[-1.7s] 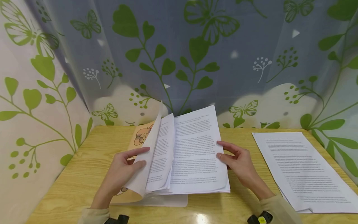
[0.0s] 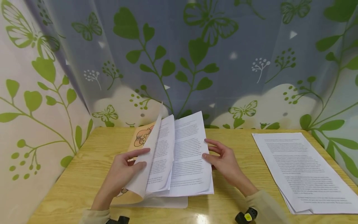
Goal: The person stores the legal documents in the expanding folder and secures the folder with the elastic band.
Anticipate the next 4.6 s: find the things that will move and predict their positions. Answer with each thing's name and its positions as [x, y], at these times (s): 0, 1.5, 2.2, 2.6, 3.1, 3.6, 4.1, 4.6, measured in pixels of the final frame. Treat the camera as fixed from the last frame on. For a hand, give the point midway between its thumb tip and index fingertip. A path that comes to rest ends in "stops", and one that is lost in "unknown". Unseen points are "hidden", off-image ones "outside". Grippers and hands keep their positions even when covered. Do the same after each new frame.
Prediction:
stack of printed white documents: [187, 156] [184, 157] [183, 157] [182, 157] stops
right hand: [203, 146] [196, 145] [192, 144] [190, 144] [188, 145] [186, 145] [184, 145] [186, 147]

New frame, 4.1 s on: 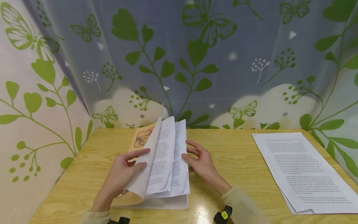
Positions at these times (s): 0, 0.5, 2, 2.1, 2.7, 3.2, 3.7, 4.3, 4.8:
right hand: [184, 146] [186, 148] [181, 149] [180, 149] [178, 149] [176, 150] [178, 152] [189, 156] [210, 158]

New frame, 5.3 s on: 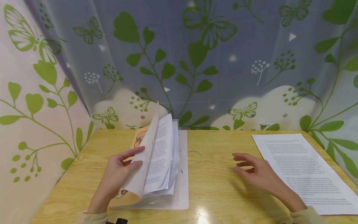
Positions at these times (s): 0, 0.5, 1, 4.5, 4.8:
stack of printed white documents: [299, 170] [299, 170] [299, 170] [288, 173] [284, 172]
right hand: [230, 159] [244, 159] [260, 159] [308, 167] [304, 166]

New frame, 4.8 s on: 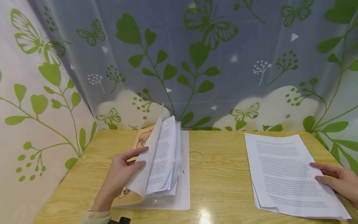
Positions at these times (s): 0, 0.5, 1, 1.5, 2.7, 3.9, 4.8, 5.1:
stack of printed white documents: [286, 173] [281, 165] [275, 162] [266, 160] [236, 157] [224, 158] stops
right hand: [307, 167] [301, 157] [296, 160] [286, 159] [256, 153] [244, 151] stops

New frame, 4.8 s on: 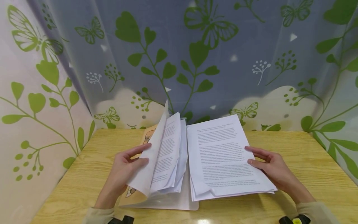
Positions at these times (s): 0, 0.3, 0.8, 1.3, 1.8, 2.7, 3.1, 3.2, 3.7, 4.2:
stack of printed white documents: [223, 157] [223, 158] [225, 162] [220, 156] [215, 152] [211, 152] [210, 153] [211, 153] [209, 154] [206, 155]
left hand: [151, 150] [151, 150] [151, 150] [152, 150] [152, 150] [158, 149] stops
right hand: [242, 151] [242, 150] [244, 152] [239, 148] [235, 146] [229, 147] [229, 148] [229, 148] [226, 148] [222, 149]

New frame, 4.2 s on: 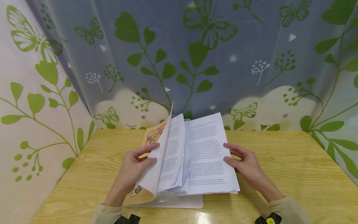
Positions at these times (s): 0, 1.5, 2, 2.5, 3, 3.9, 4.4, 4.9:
stack of printed white documents: [206, 155] [202, 158] [201, 159] [200, 160] [199, 160] [197, 161] stops
right hand: [222, 149] [215, 148] [211, 147] [209, 145] [207, 147] [203, 148] stops

